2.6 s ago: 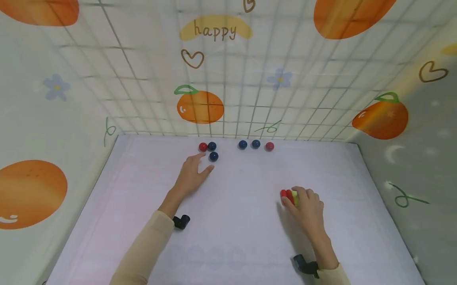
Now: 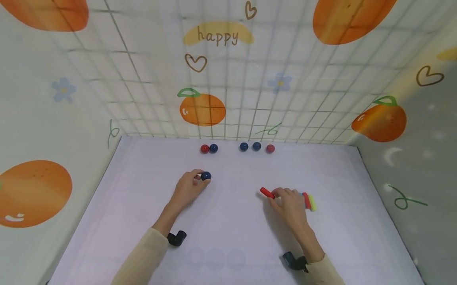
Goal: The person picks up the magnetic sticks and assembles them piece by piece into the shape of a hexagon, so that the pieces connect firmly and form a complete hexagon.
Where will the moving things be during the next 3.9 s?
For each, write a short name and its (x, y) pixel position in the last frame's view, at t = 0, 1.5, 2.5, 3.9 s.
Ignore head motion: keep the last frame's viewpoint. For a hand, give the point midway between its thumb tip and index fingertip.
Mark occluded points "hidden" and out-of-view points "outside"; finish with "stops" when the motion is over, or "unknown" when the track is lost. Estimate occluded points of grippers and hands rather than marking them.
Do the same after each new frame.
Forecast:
dark blue magnetic ball: (206, 176) (198, 194) (197, 198) hidden
red magnetic stick: (267, 193) (219, 193) (210, 197) (206, 196)
left hand: (206, 176) (197, 195) (199, 197) (203, 198)
right hand: (269, 197) (221, 195) (213, 196) (235, 169)

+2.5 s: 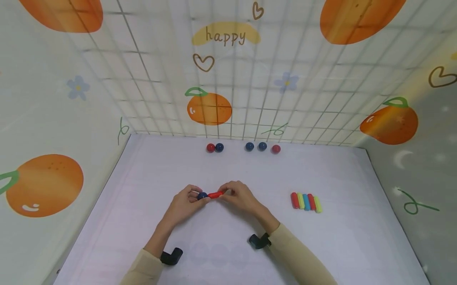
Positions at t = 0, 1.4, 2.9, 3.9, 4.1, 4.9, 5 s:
dark blue magnetic ball: (202, 196) hidden (201, 205) stops
red magnetic ball: (276, 149) (276, 149) (276, 149) (267, 156) (259, 162) (231, 176) (227, 177)
right hand: (218, 195) (240, 168) (275, 148) (265, 156) (258, 161) (228, 176) (226, 177)

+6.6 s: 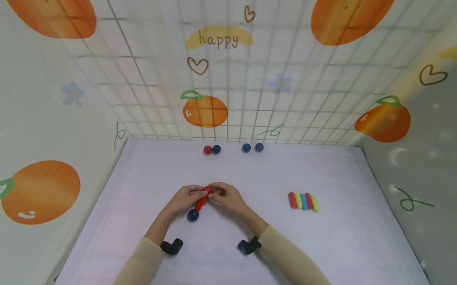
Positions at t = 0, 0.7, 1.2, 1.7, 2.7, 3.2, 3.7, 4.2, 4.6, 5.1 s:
yellow magnetic stick: (315, 203) (315, 203) (315, 203) (315, 203) (316, 202) (318, 201) (311, 195) (285, 190) (267, 186) (242, 188)
right hand: (207, 191) (242, 189) (282, 193) (311, 198) (314, 207) (318, 205) (311, 198) (286, 193) (267, 189) (244, 190)

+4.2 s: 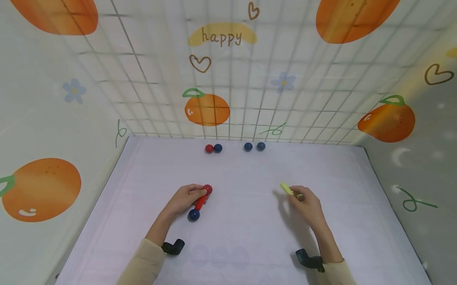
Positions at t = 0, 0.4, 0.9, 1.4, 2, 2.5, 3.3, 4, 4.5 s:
yellow magnetic stick: (287, 189) (269, 186) (244, 187) (228, 186) (221, 187) (218, 187) (214, 186) (210, 187) (209, 187)
right hand: (288, 192) (269, 188) (246, 189) (230, 188) (222, 187) (220, 186) (217, 184) (215, 182) (239, 161)

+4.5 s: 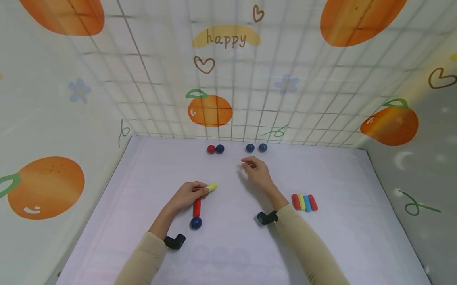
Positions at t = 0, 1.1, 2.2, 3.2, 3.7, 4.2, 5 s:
dark blue magnetic ball: (196, 223) (197, 223) (196, 223) (197, 223) (197, 223) (196, 223) (199, 233)
red magnetic stick: (197, 208) (197, 208) (197, 208) (197, 208) (197, 208) (197, 208) (196, 218)
yellow magnetic stick: (211, 188) (211, 187) (211, 187) (210, 187) (210, 187) (210, 187) (203, 196)
dark blue magnetic ball: (263, 147) (263, 148) (263, 149) (245, 168) (230, 177) (222, 181) (213, 185)
right hand: (241, 162) (263, 147) (263, 149) (244, 168) (229, 177) (221, 181) (212, 185)

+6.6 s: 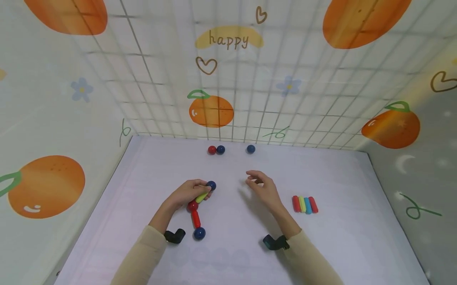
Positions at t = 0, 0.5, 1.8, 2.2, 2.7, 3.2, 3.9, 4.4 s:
red magnetic stick: (313, 205) (313, 205) (313, 205) (313, 204) (315, 202) (315, 197) (286, 193) (262, 189)
right hand: (246, 176) (270, 183) (320, 201) (314, 206) (316, 206) (315, 201) (288, 196) (263, 191)

